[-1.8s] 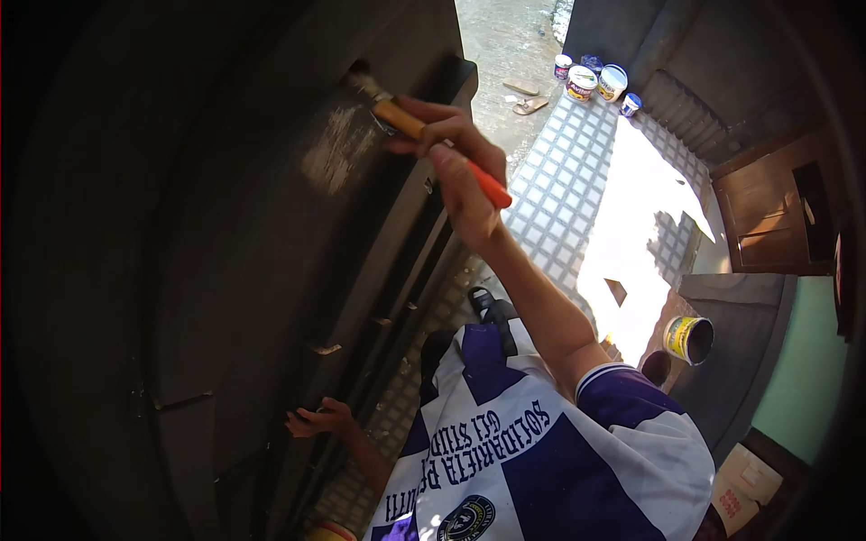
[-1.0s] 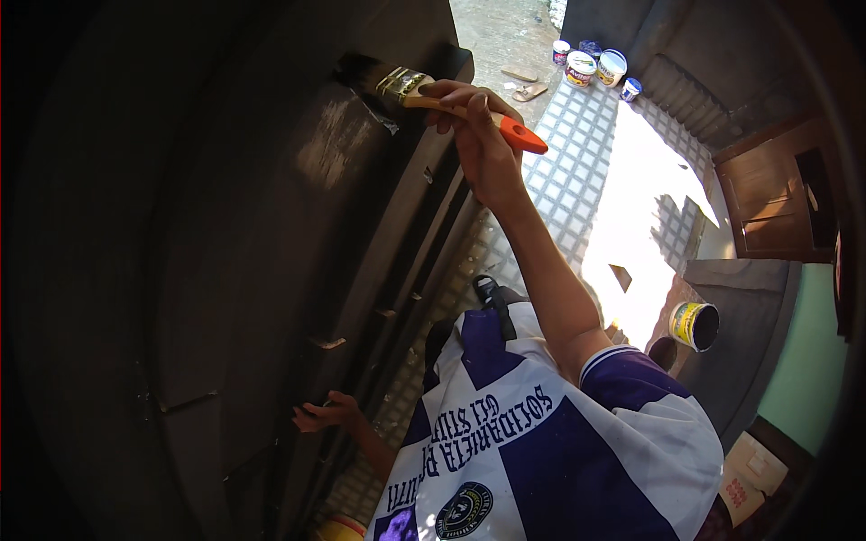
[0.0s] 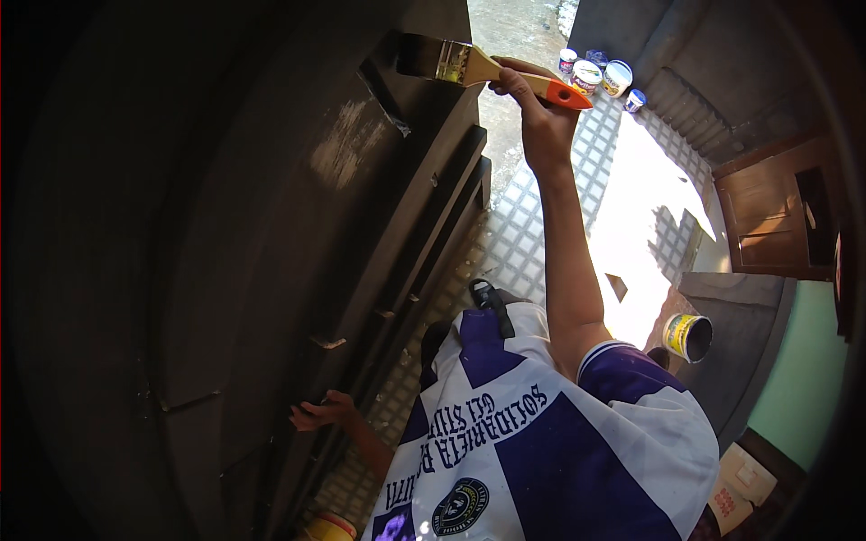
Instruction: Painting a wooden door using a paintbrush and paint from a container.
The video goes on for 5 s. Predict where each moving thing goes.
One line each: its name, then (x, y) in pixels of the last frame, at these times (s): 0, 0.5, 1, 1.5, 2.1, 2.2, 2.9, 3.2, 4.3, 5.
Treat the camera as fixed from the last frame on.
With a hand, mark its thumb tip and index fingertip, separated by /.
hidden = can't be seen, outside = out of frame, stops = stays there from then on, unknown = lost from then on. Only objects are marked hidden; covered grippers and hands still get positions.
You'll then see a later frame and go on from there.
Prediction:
wooden paintbrush with orange-tipped handle: (490, 72) (490, 65) (457, 96) (483, 56) (492, 78) (490, 80) (590, 348) (596, 429) (697, 354) (689, 356)
left hand: (326, 393)/(299, 402) (326, 392)/(298, 403) (327, 392)/(298, 404) (327, 392)/(300, 404) (328, 392)/(299, 403) (326, 390)/(299, 401) (404, 354)/(408, 341) (441, 336)/(448, 322) (587, 313)/(590, 308) (563, 318)/(564, 313)
right hand: (501, 76)/(502, 63) (501, 75)/(497, 58) (485, 113)/(468, 94) (476, 73)/(478, 57) (549, 89)/(520, 80) (526, 82)/(509, 77) (610, 350)/(604, 351) (609, 436)/(603, 434) (701, 352)/(695, 357) (692, 366)/(687, 371)

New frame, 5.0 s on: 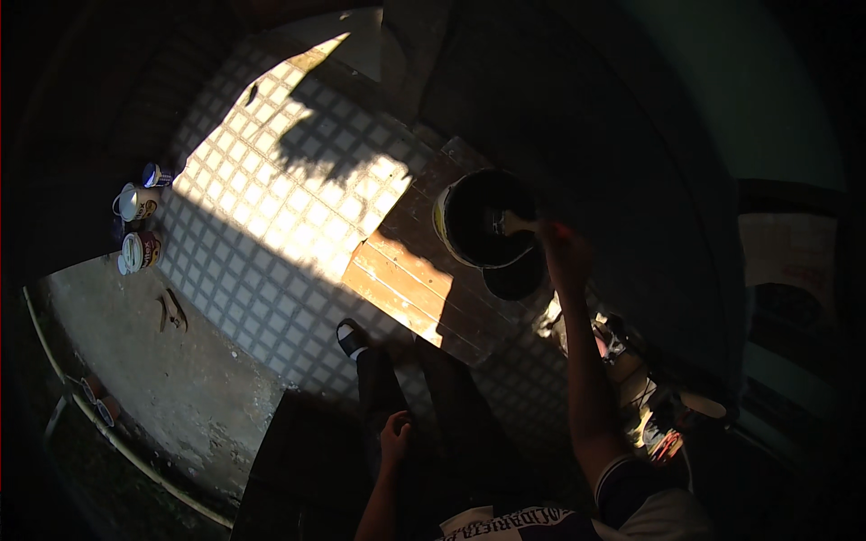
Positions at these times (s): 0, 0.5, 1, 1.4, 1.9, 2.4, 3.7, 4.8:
wooden paintbrush with orange-tipped handle: (520, 225) (545, 242) (548, 252) (550, 255) (553, 254) (553, 258) (548, 249) (522, 254)
left hand: (408, 424)/(404, 412) (408, 426)/(407, 412) (403, 426)/(403, 413) (404, 427)/(403, 413) (406, 426)/(405, 414) (409, 425)/(408, 412) (410, 423)/(405, 411) (326, 446)/(325, 436)
right hand: (541, 228)/(545, 233) (578, 256)/(577, 255) (573, 264)/(571, 262) (574, 268)/(573, 264) (572, 272)/(575, 266) (571, 270)/(571, 268) (571, 272)/(567, 265) (533, 282)/(530, 282)

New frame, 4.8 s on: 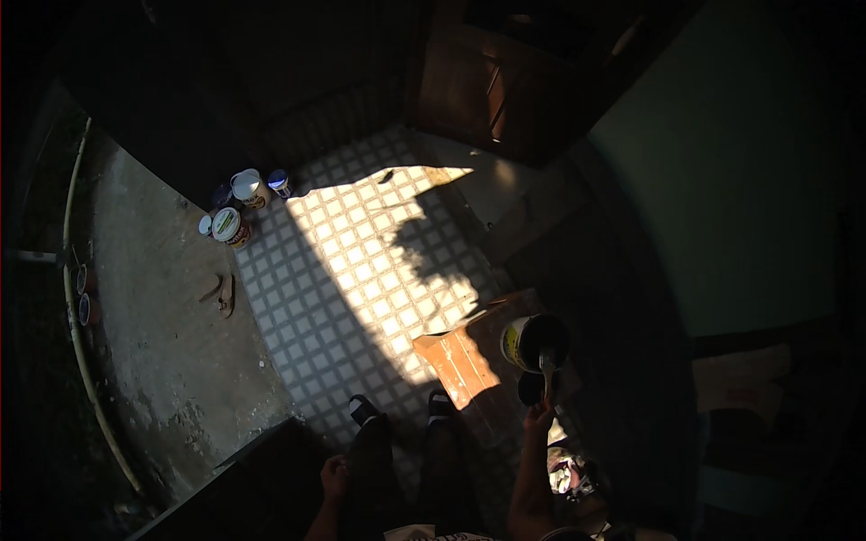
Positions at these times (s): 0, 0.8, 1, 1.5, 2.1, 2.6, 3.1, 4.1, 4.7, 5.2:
wooden paintbrush with orange-tipped handle: (547, 377) (542, 373) (560, 381) (556, 376) (548, 374) (439, 398) (251, 476) outside outside (171, 536)
left hand: (342, 467)/(344, 459) (339, 456)/(339, 450) (339, 458)/(339, 452) (336, 459)/(333, 452) (353, 481)/(350, 476) (339, 496)/(336, 492) (351, 520)/(345, 518) outside outside outside
right hand: (549, 397)/(546, 397) (540, 397)/(539, 392) (556, 399)/(553, 391) (552, 391)/(552, 383) (536, 391)/(541, 379) (440, 436)/(436, 414) (286, 505)/(271, 479) outside outside (187, 538)/(179, 526)

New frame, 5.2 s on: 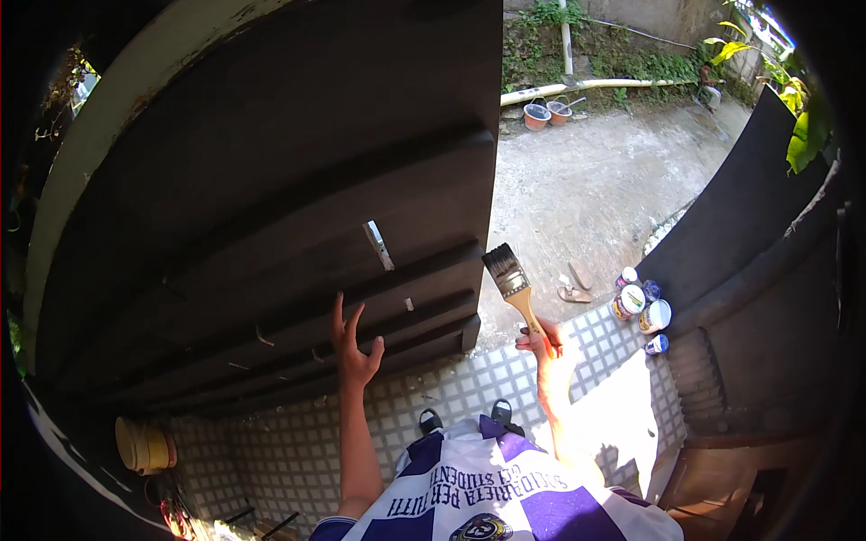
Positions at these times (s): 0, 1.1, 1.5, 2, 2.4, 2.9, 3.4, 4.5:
wooden paintbrush with orange-tipped handle: (520, 300) (545, 79) (565, 234) (497, 272) (483, 285) (558, 75) (508, 109) (531, 127)
right hand: (534, 334)/(535, 320) (552, 119)/(567, 104) (564, 266)/(557, 256) (505, 303)/(504, 289) (498, 313)/(489, 293) (568, 110)/(557, 104) (522, 138)/(511, 136) (563, 161)/(560, 161)

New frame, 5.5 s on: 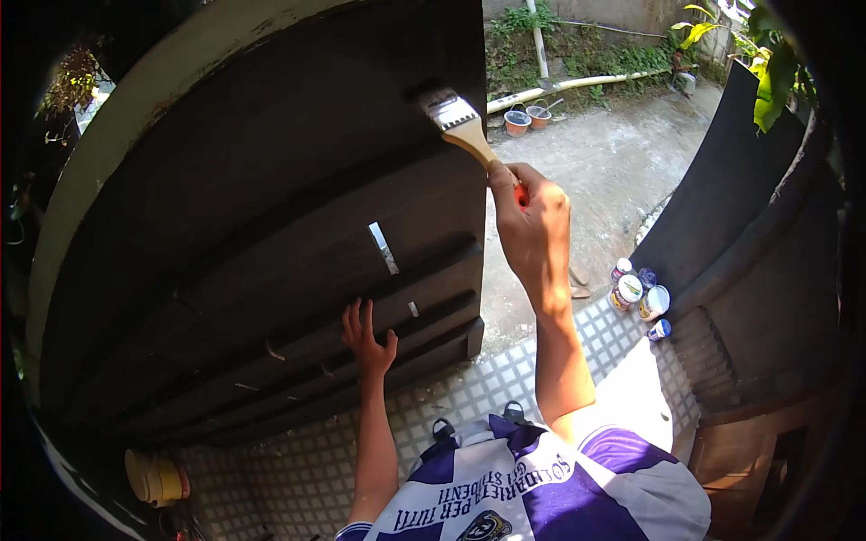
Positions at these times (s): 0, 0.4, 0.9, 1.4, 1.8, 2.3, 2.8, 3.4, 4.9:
wooden paintbrush with orange-tipped handle: (472, 141) (472, 159) (505, 157) (437, 176) (408, 195) (441, 166) (511, 144) (503, 110) (470, 132)
right hand: (485, 169)/(488, 190) (499, 169)/(506, 197) (528, 168)/(537, 186) (466, 197)/(475, 182) (447, 207)/(454, 185) (464, 192)/(476, 169) (522, 171)/(528, 154) (496, 138)/(508, 118) (489, 162)/(500, 176)

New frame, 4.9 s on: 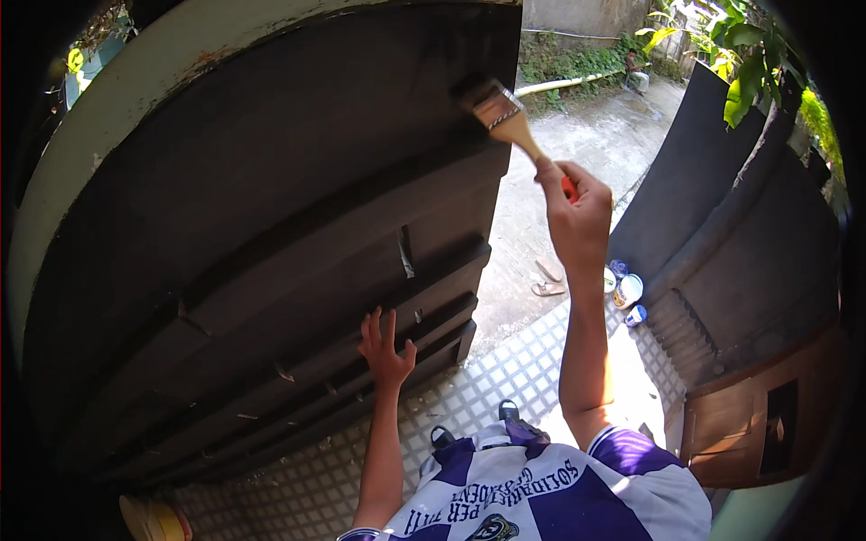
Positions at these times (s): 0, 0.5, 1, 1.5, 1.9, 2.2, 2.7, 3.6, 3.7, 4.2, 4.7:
wooden paintbrush with orange-tipped handle: (518, 134) (489, 169) (523, 139) (550, 122) (525, 155) (536, 113) (543, 147) (500, 115) (474, 176) (460, 197) (445, 194)
right hand: (539, 160)/(540, 173) (515, 196)/(521, 165) (556, 163)/(560, 136) (552, 155)/(567, 121) (547, 178)/(544, 157) (554, 155)/(545, 129) (547, 161)/(549, 153) (498, 146)/(496, 126) (479, 198)/(473, 179) (470, 212)/(466, 196) (450, 213)/(461, 202)

